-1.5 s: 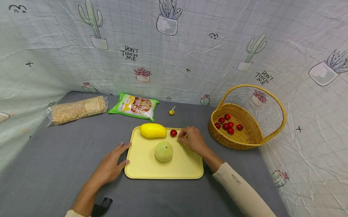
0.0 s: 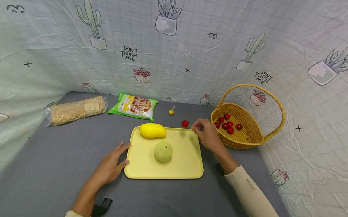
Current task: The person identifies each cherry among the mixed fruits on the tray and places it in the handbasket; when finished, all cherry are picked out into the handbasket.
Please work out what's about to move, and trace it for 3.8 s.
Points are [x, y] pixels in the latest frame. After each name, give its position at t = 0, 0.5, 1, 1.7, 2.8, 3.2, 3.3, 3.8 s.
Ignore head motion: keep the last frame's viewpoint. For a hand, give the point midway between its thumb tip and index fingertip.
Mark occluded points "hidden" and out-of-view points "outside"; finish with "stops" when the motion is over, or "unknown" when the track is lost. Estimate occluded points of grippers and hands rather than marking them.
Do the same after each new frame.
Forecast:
red cherry with green stem: [185, 124] [199, 117] [211, 115] [227, 116] [236, 125] [236, 125] [237, 126] hidden
right hand: [191, 129] [205, 123] [218, 121] [233, 122] [241, 130] stops

